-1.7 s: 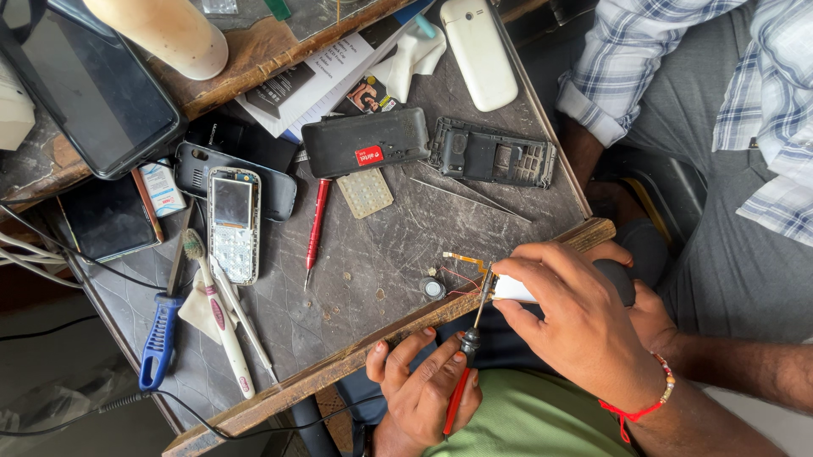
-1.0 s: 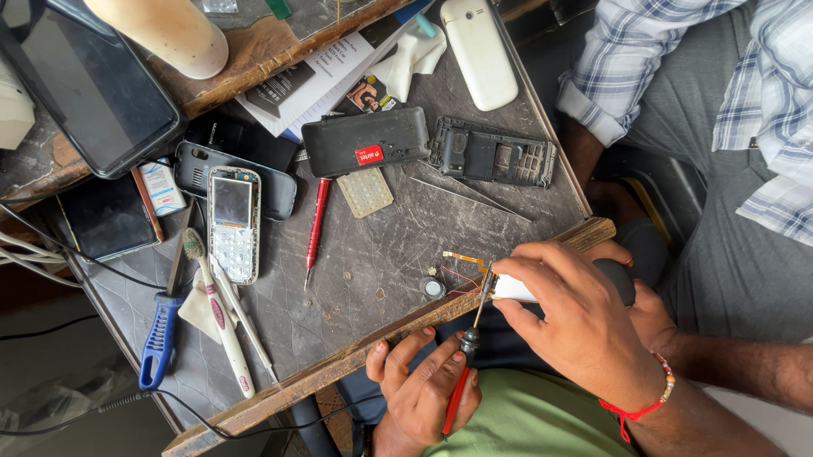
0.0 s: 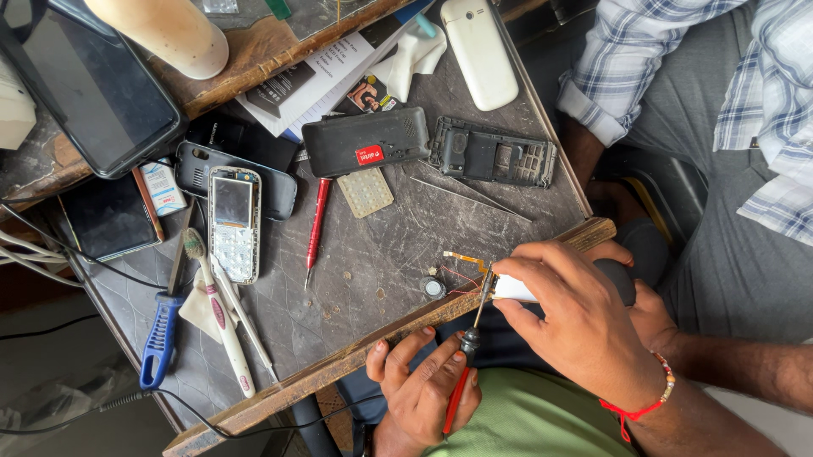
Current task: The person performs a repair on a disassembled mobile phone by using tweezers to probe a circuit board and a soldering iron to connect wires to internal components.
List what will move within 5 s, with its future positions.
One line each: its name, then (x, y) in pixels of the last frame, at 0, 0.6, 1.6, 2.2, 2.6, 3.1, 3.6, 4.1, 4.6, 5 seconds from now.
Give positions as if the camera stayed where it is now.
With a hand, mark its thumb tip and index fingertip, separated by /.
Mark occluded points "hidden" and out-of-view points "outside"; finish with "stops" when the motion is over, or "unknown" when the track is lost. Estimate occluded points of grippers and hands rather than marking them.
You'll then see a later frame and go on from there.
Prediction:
red-handled soldering iron: (470, 344) (470, 344) (471, 344) (470, 343) (470, 344) (471, 344) (471, 344) (470, 344) (463, 345) (452, 341)
phone circuit board with white display and wires: (513, 288) (513, 289) (514, 289) (514, 287) (514, 288) (515, 288) (514, 289) (513, 289) (515, 285) (529, 282)
left hand: (471, 368)/(454, 360) (472, 368)/(456, 359) (472, 368)/(455, 360) (471, 368)/(455, 360) (471, 369)/(455, 359) (472, 367)/(456, 359) (472, 367)/(456, 359) (472, 367)/(456, 359) (467, 367)/(447, 358) (454, 362)/(435, 353)
right hand: (497, 302)/(499, 265) (497, 303)/(500, 265) (497, 303)/(501, 265) (497, 303)/(500, 261) (497, 303)/(501, 265) (499, 303)/(501, 265) (500, 304)/(501, 266) (499, 305)/(501, 265) (503, 304)/(504, 259) (516, 299)/(512, 257)

